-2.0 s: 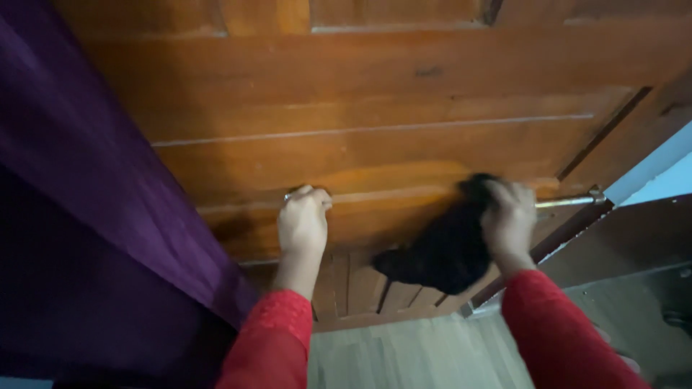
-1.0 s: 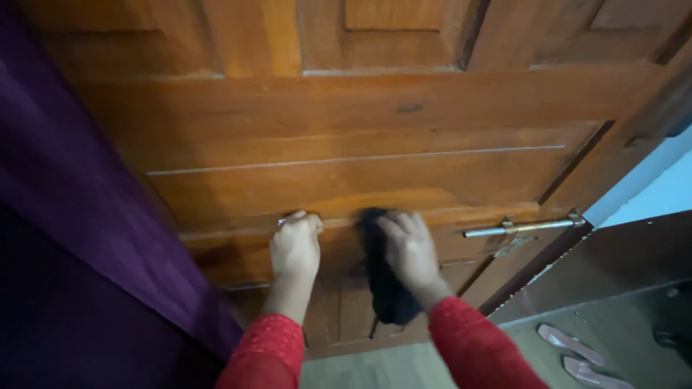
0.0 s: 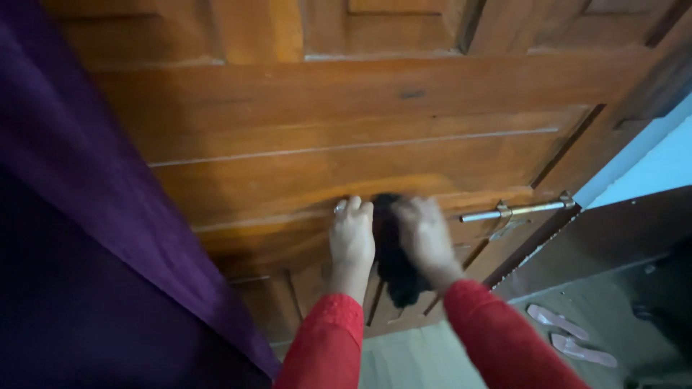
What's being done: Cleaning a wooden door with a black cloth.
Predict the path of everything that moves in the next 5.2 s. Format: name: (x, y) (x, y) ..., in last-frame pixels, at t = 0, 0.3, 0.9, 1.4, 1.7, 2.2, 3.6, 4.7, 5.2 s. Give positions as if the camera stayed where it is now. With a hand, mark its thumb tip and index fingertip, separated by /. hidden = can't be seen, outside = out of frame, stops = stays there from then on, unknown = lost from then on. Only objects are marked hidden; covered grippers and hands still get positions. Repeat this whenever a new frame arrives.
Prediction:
black cloth: (396, 254) (456, 258) (450, 260) (481, 256) (462, 250) (482, 234) (555, 131) (509, 135) (526, 135)
left hand: (364, 215)/(366, 216) (365, 215)/(368, 214) (421, 217)/(402, 202) (417, 211)/(412, 209) (407, 209)/(410, 199) (411, 213)/(413, 206) (449, 185)/(470, 158) (398, 126)/(411, 85) (397, 125)/(408, 83)
right hand: (408, 221)/(396, 203) (480, 216)/(477, 199) (473, 217)/(470, 202) (508, 212)/(508, 195) (460, 219)/(445, 199) (489, 242)/(490, 204) (580, 127)/(628, 120) (506, 119)/(551, 94) (524, 111)/(558, 91)

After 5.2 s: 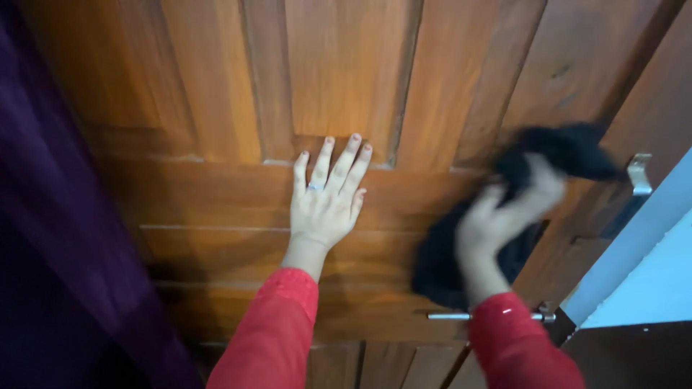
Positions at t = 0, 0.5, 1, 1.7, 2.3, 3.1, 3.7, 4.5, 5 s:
black cloth: (500, 205) (526, 200) (520, 221) (443, 214) (461, 216) (323, 215) (374, 303) (351, 167) (407, 126)
left hand: (362, 188)/(366, 146) (361, 189)/(364, 148) (360, 189)/(363, 145) (362, 190)/(354, 141) (377, 212)/(364, 166) (340, 213)/(303, 179) (350, 306)/(362, 301) (336, 182)/(344, 155) (340, 84)/(355, 21)
right hand: (495, 180)/(527, 160) (521, 177)/(554, 148) (505, 214)/(557, 179) (421, 202)/(450, 174) (443, 205)/(496, 192) (364, 259)/(366, 219) (402, 320)/(397, 293) (424, 210)/(424, 179) (391, 119)/(396, 52)

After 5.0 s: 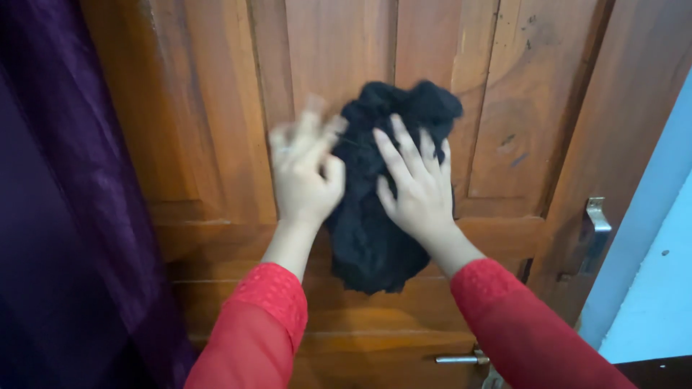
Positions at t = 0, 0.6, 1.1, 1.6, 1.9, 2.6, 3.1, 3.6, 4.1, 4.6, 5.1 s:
black cloth: (384, 184) (410, 188) (440, 163) (489, 131) (481, 132) (491, 93) (490, 129) (485, 137) (467, 127) (445, 145) (437, 163)
left hand: (331, 157)/(337, 115) (326, 167)/(313, 120) (389, 150)/(361, 100) (431, 126)/(425, 71) (412, 113)/(404, 62) (418, 101)/(408, 44) (417, 109)/(406, 51) (425, 106)/(414, 47) (424, 101)/(412, 42) (397, 96)/(397, 34) (370, 86)/(355, 25)
right hand: (372, 180)/(368, 133) (419, 165)/(423, 146) (446, 135)/(453, 119) (520, 94)/(532, 76) (506, 84)/(513, 65) (526, 42)/outside (560, 58)/(566, 19) (499, 77)/(531, 23) (485, 77)/(507, 31) (447, 105)/(453, 61) (449, 124)/(449, 82)

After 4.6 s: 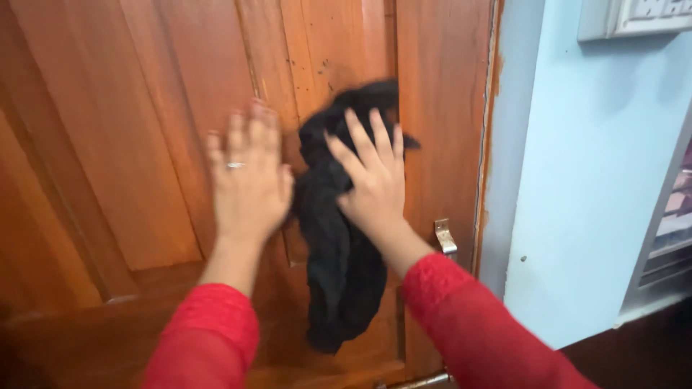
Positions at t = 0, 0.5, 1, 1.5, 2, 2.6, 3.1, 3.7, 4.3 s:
black cloth: (341, 216) (338, 232) (350, 230) (344, 161) (304, 115) (315, 178) (325, 186) (338, 196) (281, 171)
left hand: (288, 169)/(271, 115) (256, 166)/(222, 113) (264, 169)/(235, 116) (265, 166)/(235, 114) (261, 160)/(235, 118) (238, 152)/(202, 88) (221, 134)/(173, 79) (215, 133)/(177, 72) (210, 165)/(180, 111)
right hand: (336, 174)/(329, 138) (343, 189)/(332, 155) (349, 181)/(331, 147) (336, 90)/(332, 34) (331, 18)/outside (308, 129)/(283, 76) unknown

